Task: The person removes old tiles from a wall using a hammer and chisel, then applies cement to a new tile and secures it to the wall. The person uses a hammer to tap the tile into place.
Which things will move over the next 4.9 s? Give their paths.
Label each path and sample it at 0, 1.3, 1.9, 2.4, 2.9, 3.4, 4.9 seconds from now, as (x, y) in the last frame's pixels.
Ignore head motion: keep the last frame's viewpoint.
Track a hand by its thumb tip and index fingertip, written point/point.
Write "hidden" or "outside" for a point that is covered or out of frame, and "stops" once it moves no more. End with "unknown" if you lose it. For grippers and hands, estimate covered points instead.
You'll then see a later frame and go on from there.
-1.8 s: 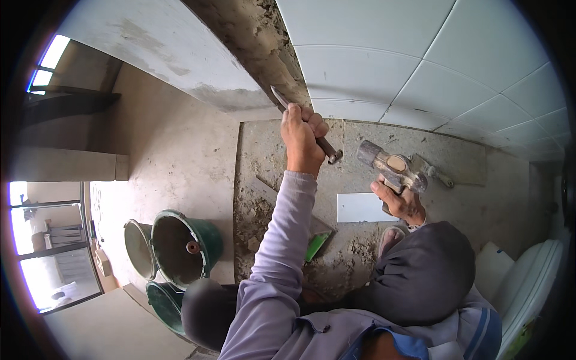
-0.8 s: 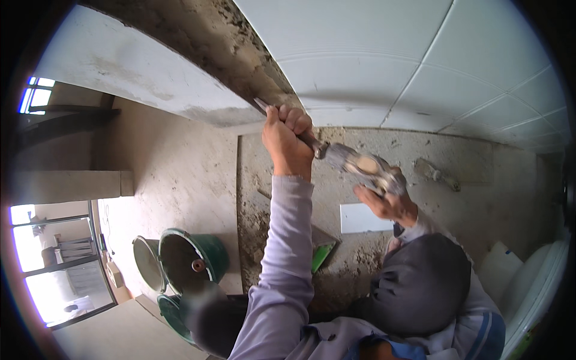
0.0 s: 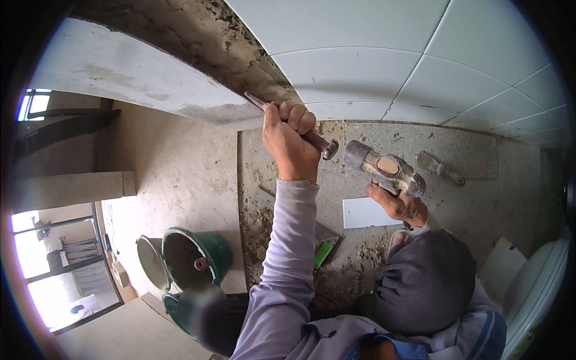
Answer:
steel chisel: (290, 122) (293, 123) (292, 127) (297, 131) (289, 126) (302, 135) (302, 124)
ball-peen hammer with wooden handle: (389, 178) (386, 181) (388, 190) (386, 189) (362, 169) (391, 190) (402, 194)
left hand: (266, 104)/(279, 111) (272, 106)/(282, 111) (269, 110)/(281, 115) (276, 114)/(286, 119) (270, 111)/(279, 118) (286, 120)/(294, 126) (283, 108)/(289, 114)
right hand: (371, 190)/(369, 188) (372, 190)/(366, 190) (369, 203)/(369, 194) (370, 203)/(369, 196) (360, 194)/(360, 190) (377, 209)/(379, 204) (372, 200)/(370, 197)

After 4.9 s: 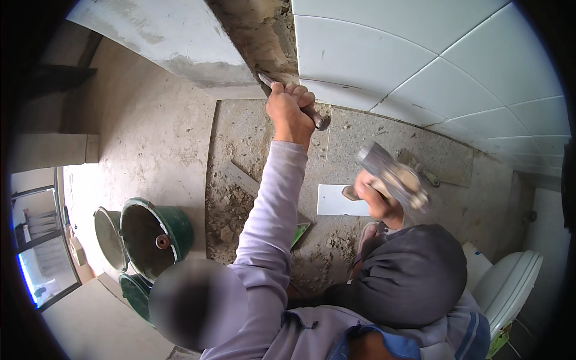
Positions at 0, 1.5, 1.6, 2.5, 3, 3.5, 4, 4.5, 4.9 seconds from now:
steel chisel: (292, 100) (285, 105) (287, 104) (274, 115) (291, 142) (283, 154) (274, 159) stops
ball-peen hammer with wooden handle: (385, 184) (360, 186) (368, 188) (322, 183) (364, 195) (412, 192) (408, 198) stops
white rectangular tile: (347, 201) (347, 201) (347, 201) (347, 201) (347, 201) (347, 201) (351, 202) (320, 136) (271, 54)
left hand: (276, 80)/(282, 86) (275, 84)/(278, 93) (274, 84)/(277, 92) (263, 92)/(267, 101) (293, 127)/(296, 132) (283, 158)/(282, 150) (331, 198)/(311, 190) (304, 132)/(301, 127) (292, 71)/(290, 74)
right hand: (354, 187)/(353, 184) (340, 194)/(344, 188) (342, 196)/(345, 188) (330, 187)/(335, 183) (360, 196)/(370, 191) (403, 199)/(417, 193) (372, 209)/(383, 195) (349, 129)/(350, 111) (263, 24)/(261, 9)

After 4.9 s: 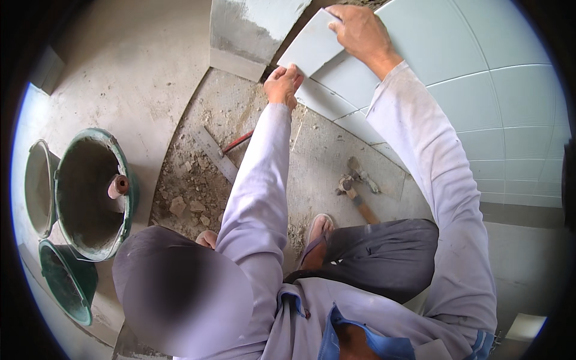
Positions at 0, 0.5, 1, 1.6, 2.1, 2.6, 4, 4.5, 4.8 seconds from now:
steel chisel: (247, 136) (247, 136) (247, 136) (247, 136) (254, 132) (252, 121) (281, 83) (282, 83) (281, 79)
ball-peen hammer with wooden handle: (355, 196) (355, 196) (355, 196) (355, 196) (355, 196) (354, 197) (327, 149) (321, 152) (330, 152)
white rectangular tile: (312, 43) (308, 43) (306, 44) (311, 154) (301, 178) stops
left hand: (293, 66)/(288, 68) (289, 59)/(282, 62) (287, 59)/(280, 63) (269, 152)/(264, 152) (259, 142)/(248, 134) (256, 111)/(253, 118) (272, 59)/(281, 68) (274, 58)/(283, 69) (277, 54)/(282, 64)
right hand: (326, 22)/(330, 13) (326, 13)/(337, 18) (324, 13)/(334, 17) (336, 155)/(342, 157) (318, 187)/(322, 185) (348, 203)/(359, 192) (304, 163)/(305, 164) (298, 166)/(301, 159) (300, 160)/(304, 154)

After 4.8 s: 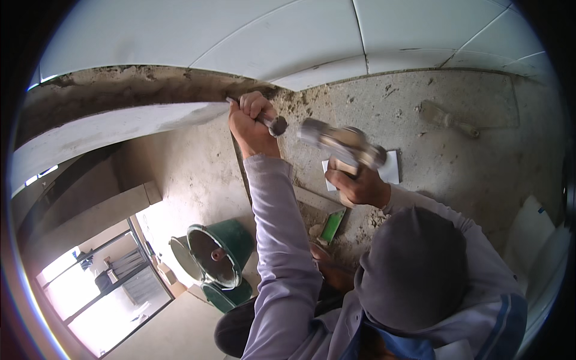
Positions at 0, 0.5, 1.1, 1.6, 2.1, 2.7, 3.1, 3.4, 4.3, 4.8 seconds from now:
steel chisel: (256, 112) (259, 117) (259, 111) (272, 117) (268, 111) (261, 119) (273, 118) (268, 113) (275, 109) (265, 116)
ball-peen hammer with wooden handle: (347, 157) (354, 158) (348, 161) (362, 157) (342, 150) (321, 158) (345, 160) (354, 170) (356, 159) (337, 158)
left hand: (233, 96)/(238, 106) (231, 103)/(243, 107) (232, 97)/(242, 103) (248, 103)/(258, 108) (245, 98)/(251, 104) (244, 100)/(250, 107) (251, 102)/(261, 106) (244, 97)/(252, 104) (252, 96)/(261, 101) (251, 96)/(255, 103)
right hand: (325, 180)/(327, 169) (342, 177)/(340, 167) (323, 166)/(325, 166) (348, 174)/(353, 180) (333, 171)/(335, 172) (323, 182)/(322, 173) (335, 181)/(331, 168) (331, 184)/(335, 183) (331, 174)/(335, 173) (325, 171)/(327, 168)

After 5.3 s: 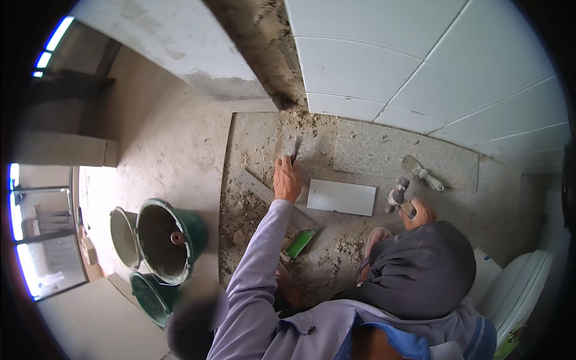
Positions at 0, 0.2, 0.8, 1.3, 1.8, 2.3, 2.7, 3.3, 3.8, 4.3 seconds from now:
steel chisel: (292, 162) (288, 175) (276, 185) stops
white rectangular tile: (341, 197) (341, 197) (344, 197) (280, 76) (270, 59) (273, 60) (274, 70) stops
left hand: (296, 162)/(289, 162) (295, 174)/(286, 169) (329, 188)/(307, 182) (291, 91)/(287, 97) (286, 77)/(283, 84) (284, 77)/(277, 84) (290, 77)/(278, 85) (286, 81)/(278, 87) (309, 76)/(277, 87) (309, 76)/(284, 89)
right hand: (402, 214)/(413, 208) (412, 219)/(420, 211) (372, 187)/(374, 186) (258, 45)/(246, 33) (243, 26)/(241, 28) (260, 16)/(259, 21) (257, 26)/(262, 29) (262, 31)/(276, 37) (265, 19)/(280, 27) (272, 20)/(280, 28)

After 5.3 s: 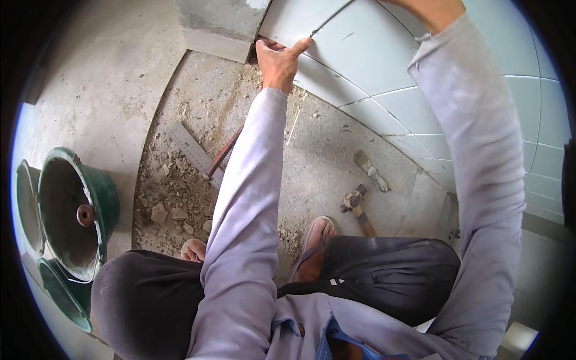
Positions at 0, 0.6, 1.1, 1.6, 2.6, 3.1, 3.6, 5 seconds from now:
steel chisel: (227, 149) (227, 149) (227, 149) (227, 149) (260, 109) (324, 54) (332, 37) (332, 26)
ball-peen hammer with wooden handle: (359, 212) (359, 212) (359, 212) (359, 212) (359, 212) (359, 204) (432, 190) (391, 169)
white rectangular tile: (298, 15) (303, 9) (299, 9) (344, 67) (319, 183) stops
left hand: (310, 40)/(277, 42) (311, 38)/(280, 42) (308, 40)/(280, 42) (310, 116)/(291, 100) (258, 99)/(264, 106) (313, 18)/(318, 35) (319, 14)/(324, 25) (319, 4)/(325, 10)
right hand: outside outside outside (379, 66)/(383, 54) (335, 179)/(343, 169) (348, 220)/(356, 213) (417, 197)/(383, 193) (354, 173)/(338, 141)

